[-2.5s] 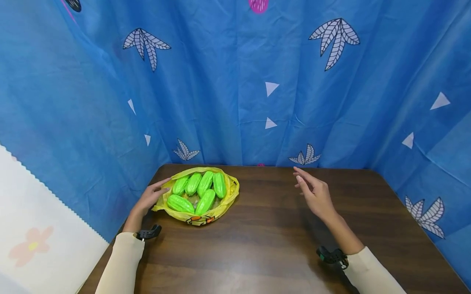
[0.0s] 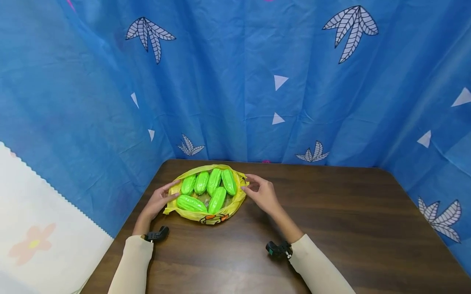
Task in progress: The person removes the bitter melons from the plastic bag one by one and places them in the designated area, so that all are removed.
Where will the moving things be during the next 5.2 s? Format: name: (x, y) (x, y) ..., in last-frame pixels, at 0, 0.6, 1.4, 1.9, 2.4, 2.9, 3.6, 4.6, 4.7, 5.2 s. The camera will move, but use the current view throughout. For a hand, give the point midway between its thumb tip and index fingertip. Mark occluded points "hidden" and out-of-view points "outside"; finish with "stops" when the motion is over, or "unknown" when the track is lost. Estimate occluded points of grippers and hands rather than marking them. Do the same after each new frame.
green toy bitter melon: (229, 182) (229, 182) (229, 182) (230, 185) (231, 184) (231, 185) (231, 182) (238, 182) (239, 182) (245, 177)
right hand: (242, 183) (232, 180) (231, 182) (232, 184) (231, 187) (230, 188) (233, 187) (241, 187) (242, 187) (248, 183)

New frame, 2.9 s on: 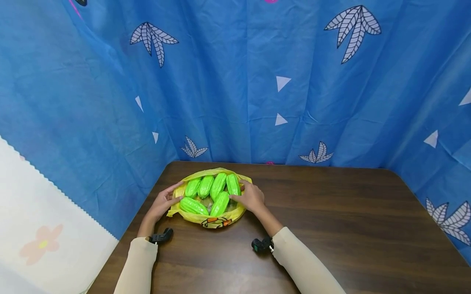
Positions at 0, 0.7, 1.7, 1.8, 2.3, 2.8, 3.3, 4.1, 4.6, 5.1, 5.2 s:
green toy bitter melon: (233, 186) (233, 184) (240, 183) (241, 183) (247, 178) (252, 176) (257, 174) (269, 172) (274, 170) (280, 170) (281, 170)
right hand: (233, 189) (236, 189) (244, 189) (245, 189) (251, 185) (258, 183) (263, 180) (276, 175) (282, 173) (289, 173) (290, 173)

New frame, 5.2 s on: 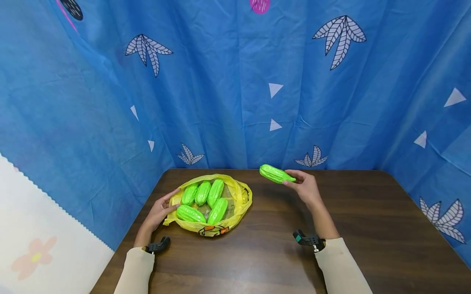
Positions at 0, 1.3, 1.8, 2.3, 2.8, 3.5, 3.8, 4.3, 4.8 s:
green toy bitter melon: (276, 174) (285, 179) (286, 182) (286, 185) stops
right hand: (285, 177) (293, 182) (294, 185) (295, 187) (295, 188) (295, 188) (295, 187) (301, 182) (302, 178)

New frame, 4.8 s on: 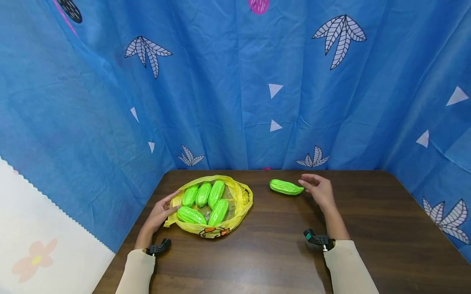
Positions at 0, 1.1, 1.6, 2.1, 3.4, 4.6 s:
right hand: (303, 178) (278, 179) (268, 181) (260, 184) (223, 201) (219, 207)

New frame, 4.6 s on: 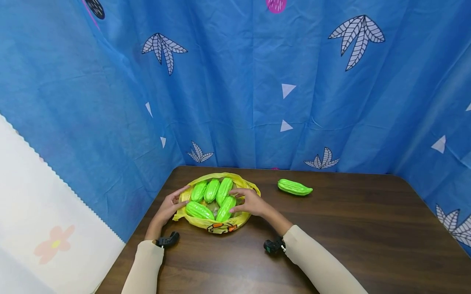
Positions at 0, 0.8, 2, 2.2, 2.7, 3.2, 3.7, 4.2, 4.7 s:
green toy bitter melon: (226, 209) (226, 210) (229, 213) (229, 212) (233, 211) (239, 210) (246, 211) (256, 210) (267, 208)
right hand: (228, 204) (226, 209) (231, 213) (231, 212) (235, 208) (243, 206) (250, 210) (262, 208) (274, 207)

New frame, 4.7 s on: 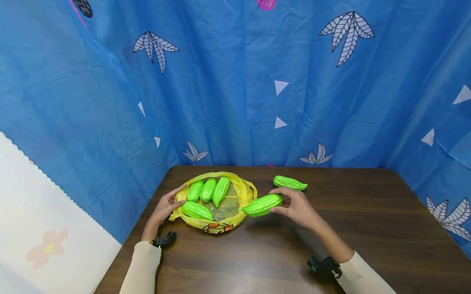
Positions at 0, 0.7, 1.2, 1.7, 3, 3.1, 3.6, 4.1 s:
green toy bitter melon: (262, 205) (275, 203) (278, 200) (283, 198) (293, 196) stops
right hand: (270, 204) (283, 202) (287, 201) (291, 200) (302, 198) stops

